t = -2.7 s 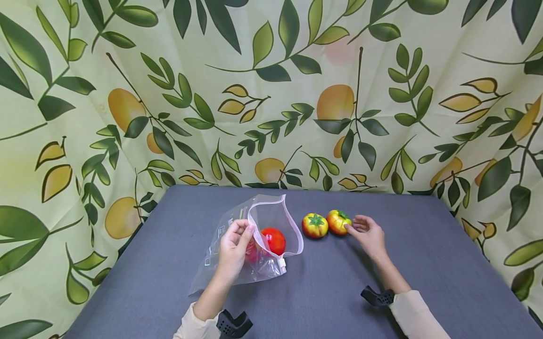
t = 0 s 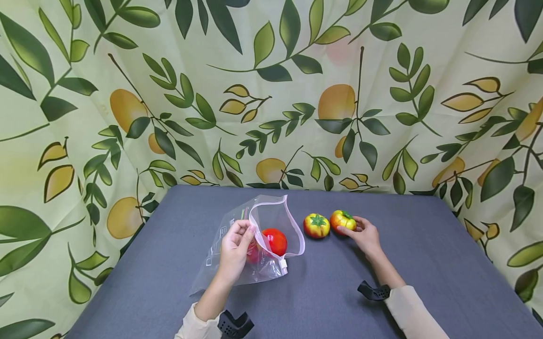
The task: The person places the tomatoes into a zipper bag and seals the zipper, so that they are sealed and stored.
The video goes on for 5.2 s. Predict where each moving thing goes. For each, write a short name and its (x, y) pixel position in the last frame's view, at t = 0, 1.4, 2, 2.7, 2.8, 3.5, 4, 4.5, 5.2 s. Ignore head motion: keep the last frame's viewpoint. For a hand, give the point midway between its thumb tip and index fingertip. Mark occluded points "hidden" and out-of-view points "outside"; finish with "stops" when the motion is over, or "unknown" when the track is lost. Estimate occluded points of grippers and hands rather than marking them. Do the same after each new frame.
yellow-red tomato: (343, 222) (344, 223) (342, 223) (342, 223) (342, 223) (339, 224) (336, 224) (334, 224) (331, 225)
right hand: (351, 225) (353, 226) (351, 226) (350, 225) (350, 225) (348, 225) (344, 225) (342, 225) (338, 226)

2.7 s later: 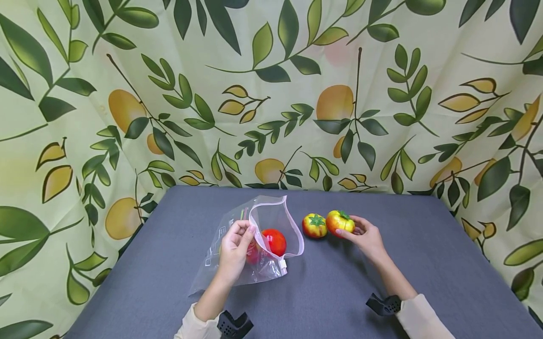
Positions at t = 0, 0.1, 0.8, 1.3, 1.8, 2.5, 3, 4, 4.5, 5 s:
yellow-red tomato: (340, 223) (340, 223) (338, 224) (334, 224) (333, 224) (329, 225) (326, 227) (320, 229) (317, 230) (314, 231)
right hand: (348, 225) (348, 225) (346, 225) (342, 225) (340, 225) (337, 226) (334, 228) (328, 230) (324, 232) (320, 234)

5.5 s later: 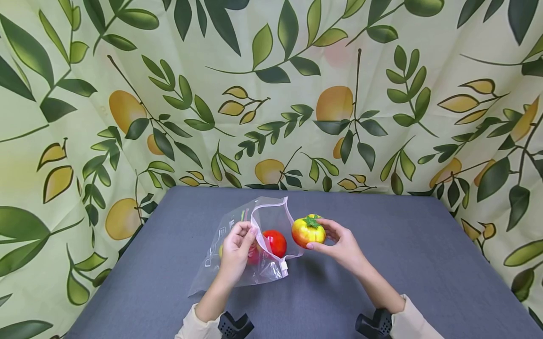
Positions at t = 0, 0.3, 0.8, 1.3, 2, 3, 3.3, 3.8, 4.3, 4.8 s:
yellow-red tomato: (308, 232) (305, 232) (300, 232) (295, 231) (287, 228) (271, 220) (267, 218) (267, 218) (267, 218) (247, 222)
left hand: (259, 233) (259, 233) (258, 233) (259, 233) (258, 233) (257, 232) (256, 231) (255, 231) (254, 230) (236, 223)
right hand: (314, 234) (311, 235) (305, 235) (300, 235) (293, 230) (283, 230) (284, 234) (298, 236) (303, 248) (298, 235)

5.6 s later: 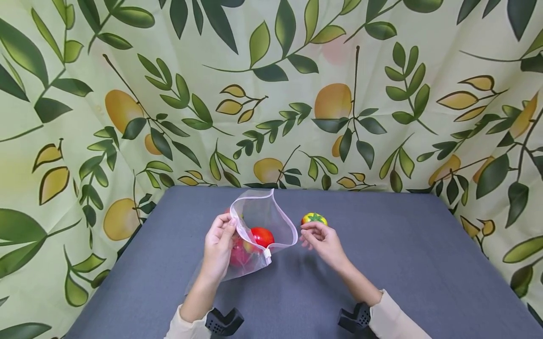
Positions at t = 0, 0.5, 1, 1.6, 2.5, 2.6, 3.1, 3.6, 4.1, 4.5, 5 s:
right hand: (304, 233) (309, 231) (316, 226) (320, 224) (329, 221) (329, 221) (327, 223) (325, 223) (323, 225) stops

